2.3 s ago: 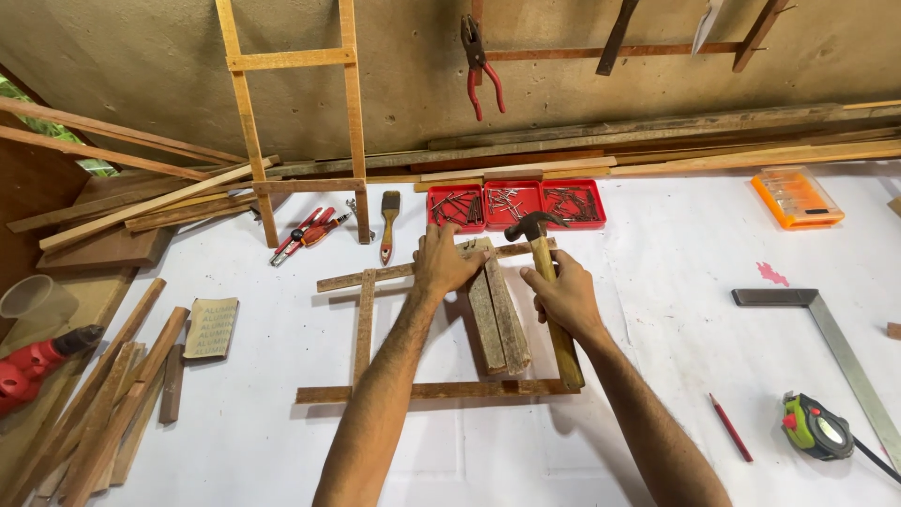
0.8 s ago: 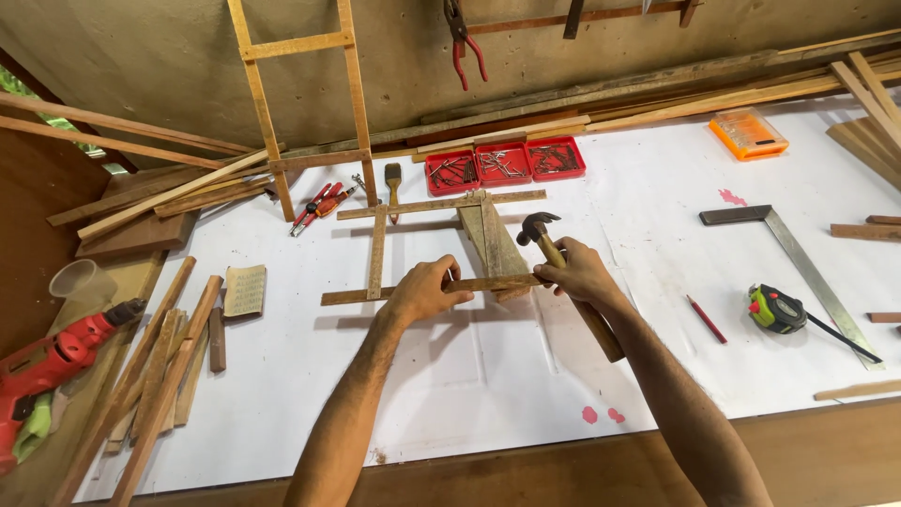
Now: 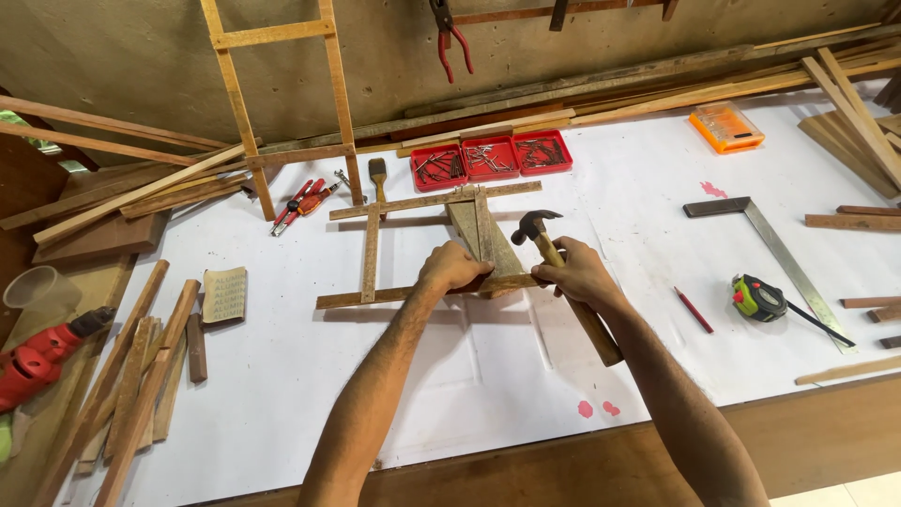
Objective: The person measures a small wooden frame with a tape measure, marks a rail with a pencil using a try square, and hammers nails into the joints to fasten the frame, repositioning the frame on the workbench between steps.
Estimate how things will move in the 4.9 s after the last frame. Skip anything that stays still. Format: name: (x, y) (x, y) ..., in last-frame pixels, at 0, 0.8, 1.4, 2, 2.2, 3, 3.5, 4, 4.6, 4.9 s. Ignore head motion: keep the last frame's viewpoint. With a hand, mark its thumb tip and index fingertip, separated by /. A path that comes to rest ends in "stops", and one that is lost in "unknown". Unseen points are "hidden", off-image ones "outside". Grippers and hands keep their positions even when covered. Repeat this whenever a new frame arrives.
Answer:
claw hammer with wooden handle: (566, 280) (564, 280) (561, 271) (562, 260) (559, 253) (527, 204) (525, 197) (524, 198) (525, 212) (523, 200)
left hand: (493, 268)/(474, 277) (499, 263)/(481, 276) (496, 231)/(472, 212) (492, 223)/(478, 205) stops
right hand: (533, 271)/(546, 261) (534, 268)/(549, 259) (530, 259)/(547, 245) (531, 246)/(541, 240) (529, 239)/(544, 235) (495, 177)/(497, 176) (496, 169)/(500, 173) (497, 169)/(501, 172) (493, 187)/(501, 193) (494, 175)/(497, 177)

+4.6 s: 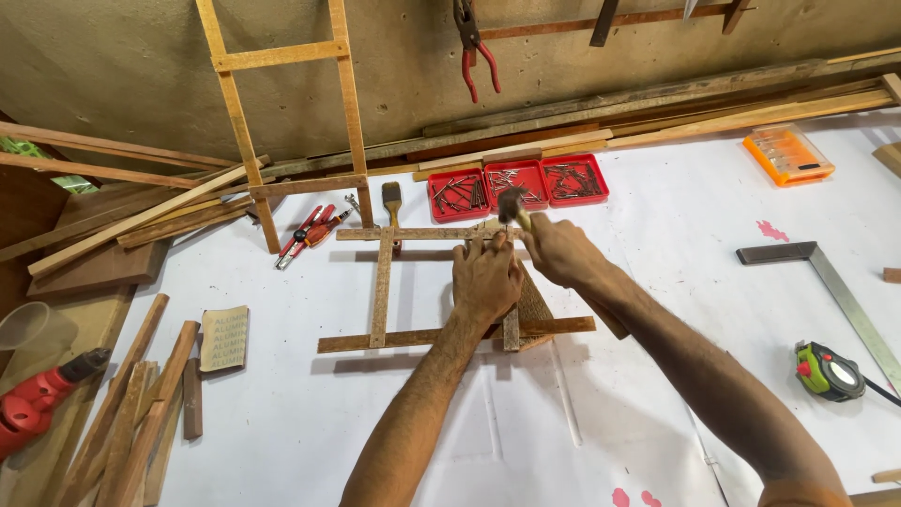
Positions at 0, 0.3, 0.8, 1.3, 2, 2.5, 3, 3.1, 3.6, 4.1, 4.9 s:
right hand: (524, 232)/(533, 236) (526, 221)/(529, 220) (529, 219)/(533, 216) (525, 233)/(531, 235) (529, 216)/(532, 217) (530, 225)/(534, 223) (526, 228)/(532, 224) (530, 216)/(536, 215) (530, 223)/(536, 221) (532, 227)/(535, 223) (526, 237)/(535, 243)

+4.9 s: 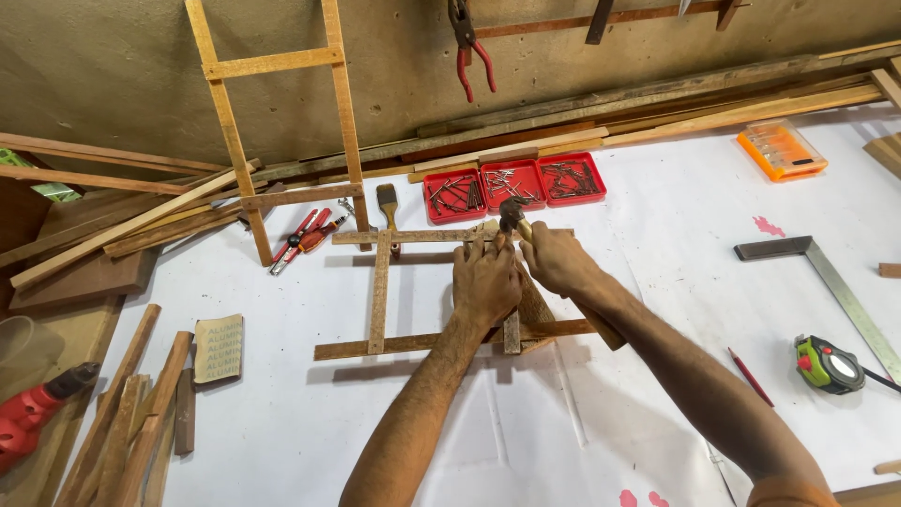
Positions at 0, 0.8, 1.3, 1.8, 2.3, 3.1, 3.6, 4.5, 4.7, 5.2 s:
right hand: (524, 241)/(533, 246) (524, 226)/(529, 225) (522, 235)/(532, 238) (517, 236)/(528, 242) (518, 240)/(530, 245) (525, 227)/(529, 231) (523, 227)/(526, 229) (526, 234)/(531, 242) (524, 247)/(534, 252) (522, 245)/(536, 253)

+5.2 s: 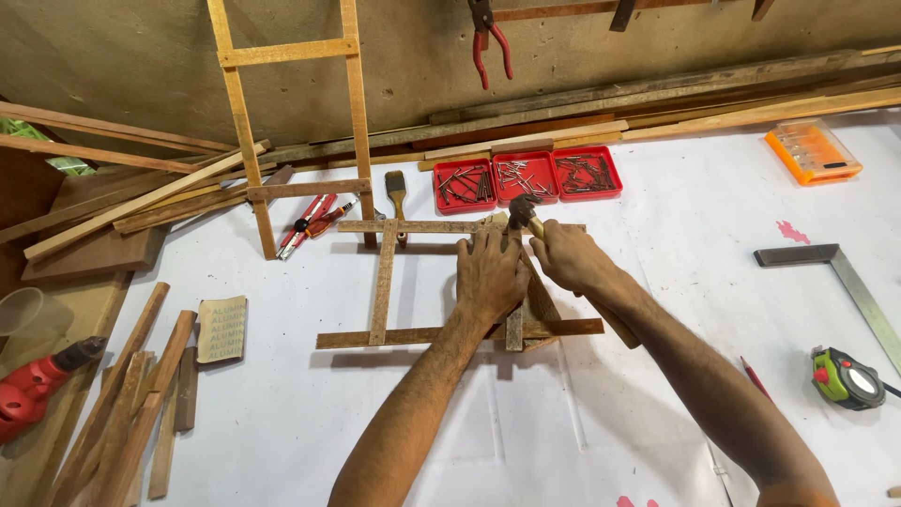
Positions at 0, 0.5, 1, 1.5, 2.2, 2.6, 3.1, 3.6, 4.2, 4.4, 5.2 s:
small ladder-like wooden frame: (449, 279) (453, 279) (462, 289) (461, 294) (476, 304) (486, 298) (497, 291) (584, 246) (568, 239) (542, 236) (588, 227)
claw hammer with wooden handle: (569, 266) (619, 282) (669, 314) (666, 333) (672, 346) stops
thick wooden block: (534, 297) (534, 297) (534, 297) (534, 297) (534, 297) (534, 297) (534, 297) (528, 282) (512, 266) (475, 279) (429, 299)
left hand: (519, 265)/(513, 234) (519, 266)/(516, 244) (513, 315)/(495, 268) (513, 366)/(495, 307) (543, 348)/(513, 336) (541, 357)/(515, 332) (544, 365)/(519, 337) (578, 357)/(568, 326) (567, 324)/(524, 296) (516, 339)/(475, 312) (579, 341)/(572, 321)
right hand: (533, 237)/(546, 245) (581, 250)/(592, 253) (633, 293)/(649, 290) (622, 309)/(637, 306) (541, 373)/(540, 306) (557, 367)/(555, 331) (564, 364)/(565, 337) (616, 346)/(630, 318) (582, 326)/(596, 308) (562, 322)/(563, 306) (583, 331)/(587, 304)

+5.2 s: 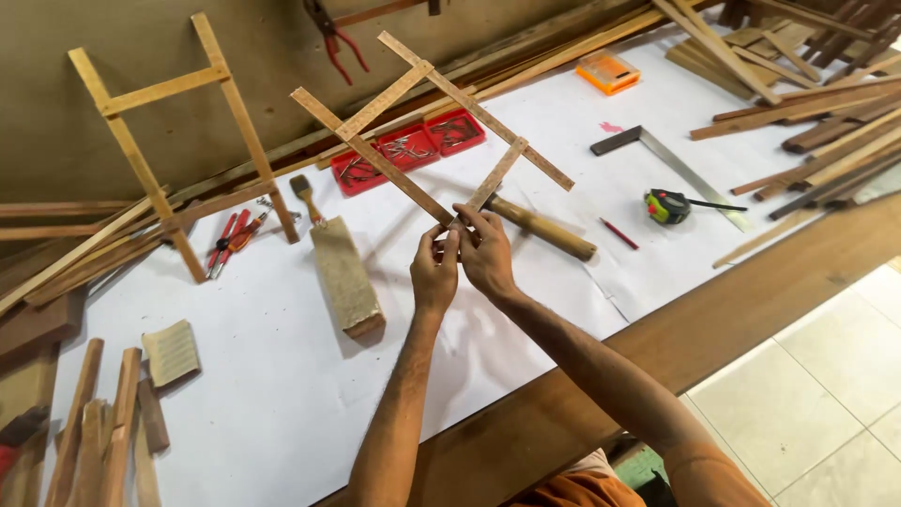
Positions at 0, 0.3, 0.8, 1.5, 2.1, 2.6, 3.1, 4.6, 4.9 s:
small ladder-like wooden frame: (434, 148) (503, 142) (555, 98) (655, 118) (634, 127) (617, 115) (607, 94) (546, 104) (462, 152)
red pencil: (618, 232) (618, 232) (618, 232) (618, 232) (618, 232) (628, 219) (677, 211) (723, 137) (630, 170)
metal try square: (676, 165) (676, 165) (676, 165) (676, 165) (676, 165) (676, 165) (676, 165) (698, 143) (618, 183)
left hand: (455, 234)/(453, 228) (510, 215)/(509, 216) (532, 191)/(531, 188) (601, 181)/(606, 182) (595, 184)/(596, 185) (580, 177)/(584, 177) (570, 158)/(575, 160) (509, 176)/(518, 177) (435, 222)/(443, 220)
right hand: (457, 227)/(455, 207) (520, 212)/(517, 194) (551, 199)/(546, 175) (695, 198)/(703, 188) (654, 230)/(657, 221) (647, 228)/(651, 224) (674, 209)/(699, 211) (685, 152)/(712, 149) (601, 193)/(625, 184)

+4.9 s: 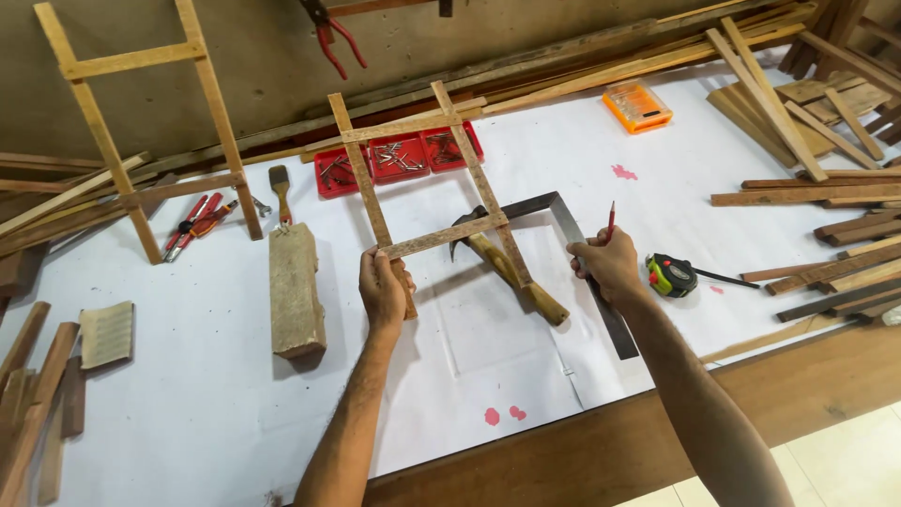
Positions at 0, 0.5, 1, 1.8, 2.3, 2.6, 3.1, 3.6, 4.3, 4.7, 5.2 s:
small ladder-like wooden frame: (422, 180) (391, 205) (388, 215) (400, 219) (407, 221) (413, 214) (417, 222) (416, 235) (421, 234) (421, 228) (421, 224)
claw hammer with wooden handle: (507, 268) (507, 268) (500, 263) (543, 235) (594, 213) stops
red pencil: (610, 224) (575, 229) (498, 254) (549, 222) (594, 189) (596, 190) (567, 199) (550, 231) (539, 210) (546, 220) (538, 227)
metal try square: (577, 246) (551, 246) (553, 253) (553, 253) (553, 253) (553, 253) (549, 220) (485, 252) (445, 249) (439, 233) (426, 236)
left hand: (380, 253)/(393, 250) (353, 276)/(365, 272) (352, 282)/(365, 280) (378, 287)/(361, 282) (476, 252)/(463, 233) (484, 249)/(471, 227) (473, 257)/(463, 244) (511, 301)/(487, 260) (434, 306)/(434, 279) (438, 301)/(436, 278) (441, 311)/(439, 277)
right hand: (571, 245)/(598, 240) (555, 249)/(573, 247) (491, 272)/(511, 268) (537, 243)/(555, 243) (582, 209)/(598, 208) (586, 206)/(603, 200) (544, 228)/(563, 221) (515, 228)/(533, 239) (515, 231)/(536, 232) (523, 236)/(543, 236) (517, 243)/(535, 248)

